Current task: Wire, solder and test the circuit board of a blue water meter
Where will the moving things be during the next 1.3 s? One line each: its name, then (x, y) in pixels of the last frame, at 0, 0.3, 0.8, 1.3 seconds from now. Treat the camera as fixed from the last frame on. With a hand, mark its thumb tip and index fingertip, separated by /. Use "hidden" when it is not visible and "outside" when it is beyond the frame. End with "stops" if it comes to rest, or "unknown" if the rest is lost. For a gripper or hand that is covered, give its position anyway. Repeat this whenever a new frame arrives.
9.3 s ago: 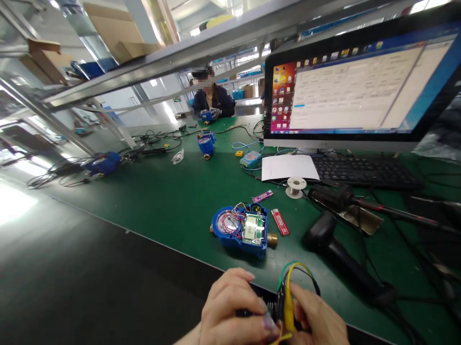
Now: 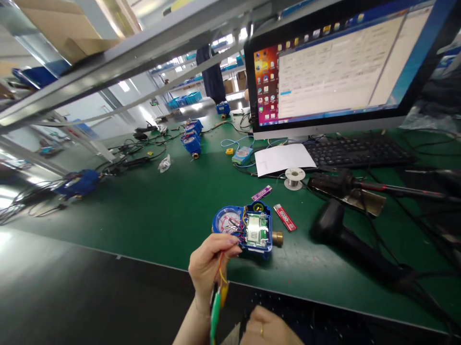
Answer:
yellow and green test leads with connector: (221, 287) (251, 274) (251, 270) (250, 267)
left hand: (237, 247)/(234, 248) (244, 261)/(252, 257) (247, 257)/(254, 253) (245, 257)/(252, 254)

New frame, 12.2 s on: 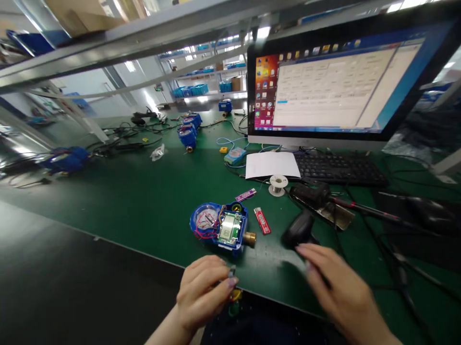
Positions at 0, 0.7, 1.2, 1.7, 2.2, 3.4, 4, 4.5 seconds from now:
red lighter: (262, 220) (274, 227) (261, 291) (261, 293) (261, 299) (270, 239) (263, 233) (263, 233)
yellow and green test leads with connector: (235, 293) (222, 303) (236, 308) (239, 309) (243, 312) (220, 280) (217, 259) (217, 255)
left hand: (230, 286)/(232, 286) (228, 288)/(227, 285) (240, 298)/(243, 294) (242, 298)/(246, 293) (246, 302)/(253, 299) (215, 260)/(216, 261) (217, 251)/(221, 247) (218, 247)/(221, 246)
right hand: (313, 271)/(300, 253) (266, 219)/(268, 209) (260, 262)/(261, 306) (255, 277)/(251, 290) (256, 272)/(259, 311) (268, 250)/(275, 228) (265, 255)/(267, 241) (265, 255)/(268, 244)

